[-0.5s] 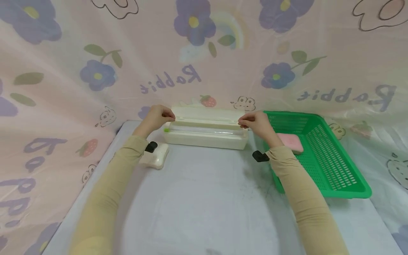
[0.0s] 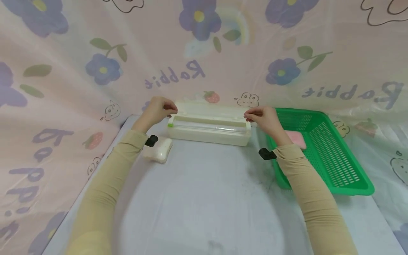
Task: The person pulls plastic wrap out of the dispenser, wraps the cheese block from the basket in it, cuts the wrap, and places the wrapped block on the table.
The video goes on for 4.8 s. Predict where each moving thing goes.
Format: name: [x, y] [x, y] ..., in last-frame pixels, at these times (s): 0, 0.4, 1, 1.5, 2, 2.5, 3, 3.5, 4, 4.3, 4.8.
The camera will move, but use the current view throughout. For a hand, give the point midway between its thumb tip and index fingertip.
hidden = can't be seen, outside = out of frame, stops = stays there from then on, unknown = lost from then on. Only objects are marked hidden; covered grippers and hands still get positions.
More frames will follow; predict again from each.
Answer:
clear plastic wrap sheet: [210, 123] [210, 122] [211, 117] [211, 116] [211, 114] [211, 119] [208, 138] [207, 162] [206, 169] stops
left hand: [177, 112] [176, 108] [175, 101] [172, 98] [168, 98] [162, 106] [153, 145] [153, 187] [165, 205] [166, 201] [163, 199]
right hand: [247, 115] [249, 114] [255, 109] [259, 106] [265, 104] [270, 114] [268, 153] [260, 195] [248, 215] [245, 217] [245, 218]

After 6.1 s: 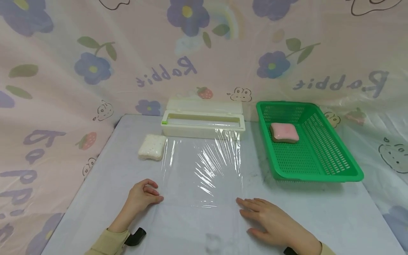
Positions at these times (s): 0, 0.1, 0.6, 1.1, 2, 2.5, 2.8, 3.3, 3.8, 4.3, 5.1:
pink toast-shaped cheese block: [284, 132] [284, 132] [284, 132] [284, 132] [284, 132] [282, 130] [280, 129] [288, 111] [242, 124] [201, 154] [196, 167]
right hand: [247, 223] [248, 223] [268, 179] [308, 122] [303, 123] [298, 126] [295, 125] [308, 108] [262, 121] [216, 153] [209, 166]

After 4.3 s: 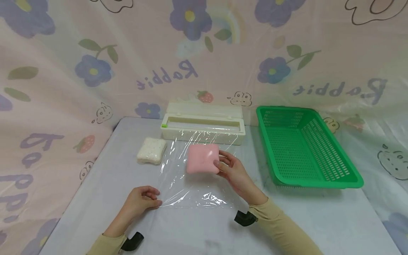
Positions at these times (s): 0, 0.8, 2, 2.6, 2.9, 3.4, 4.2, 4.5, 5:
pink toast-shaped cheese block: [203, 159] [197, 171] stops
left hand: [161, 201] [161, 201] [160, 200] [160, 199] [161, 198] [161, 196] [162, 195] [161, 194] [162, 185]
right hand: [217, 157] [209, 170] [210, 176] [212, 179] [216, 184] [236, 199] [237, 204] [237, 194] [235, 191]

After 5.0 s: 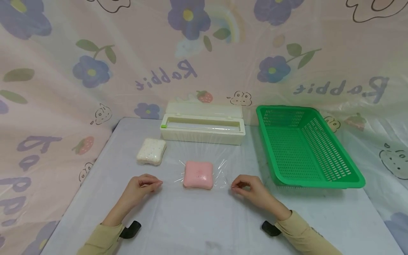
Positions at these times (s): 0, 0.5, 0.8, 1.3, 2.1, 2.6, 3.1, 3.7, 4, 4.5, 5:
pink toast-shaped cheese block: [198, 175] [198, 175] [198, 175] [198, 175] [198, 175] [198, 174] [198, 171] [200, 155] [200, 150] [201, 147] [200, 145]
clear plastic wrap sheet: [200, 166] [199, 164] [200, 164] [200, 163] [200, 163] [199, 164] [199, 162] [201, 152] [201, 148] stops
left hand: [162, 186] [162, 174] [164, 179] [161, 180] [174, 178] [190, 188] [191, 179] [193, 149] [192, 139] [186, 139] [173, 139]
right hand: [235, 192] [234, 179] [233, 181] [237, 182] [224, 178] [208, 184] [209, 176] [211, 152] [212, 144] [219, 142] [234, 144]

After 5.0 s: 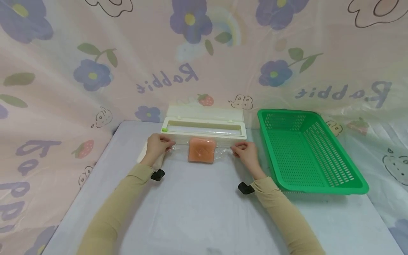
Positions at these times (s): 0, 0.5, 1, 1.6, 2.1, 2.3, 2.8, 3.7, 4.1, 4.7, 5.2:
small green slide cutter: [164, 130] [164, 130] [164, 130] [164, 130] [164, 130] [164, 130] [164, 130] [164, 129] [168, 130] [204, 132] [226, 135]
left hand: [174, 143] [174, 141] [173, 142] [161, 135] [165, 131] stops
right hand: [235, 148] [234, 147] [234, 148] [234, 147] [200, 128] [189, 123] [170, 122] [165, 127] [170, 129] [206, 132] [229, 134]

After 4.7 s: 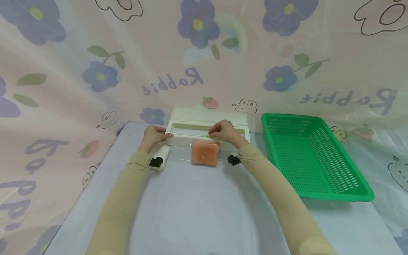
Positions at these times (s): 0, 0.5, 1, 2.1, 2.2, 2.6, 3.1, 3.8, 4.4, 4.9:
pink toast-shaped cheese block: [205, 153] [205, 153] [205, 153] [205, 153] [205, 153] [205, 153] [205, 153] [206, 155] [212, 167] [211, 179]
clear plastic wrap sheet: [205, 152] [205, 152] [205, 152] [205, 152] [205, 152] [205, 152] [205, 152] [206, 154] [212, 166] [213, 179]
small green slide cutter: [208, 135] [230, 138] [240, 139] [247, 141] stops
left hand: [171, 133] [171, 133] [171, 134] [171, 134] [170, 134] [169, 135] [178, 139] [183, 149] [186, 155] [196, 160]
right hand: [211, 135] [233, 138] [244, 139] [250, 140] [251, 140] [246, 136] [238, 153] [235, 150] [243, 165] [243, 194]

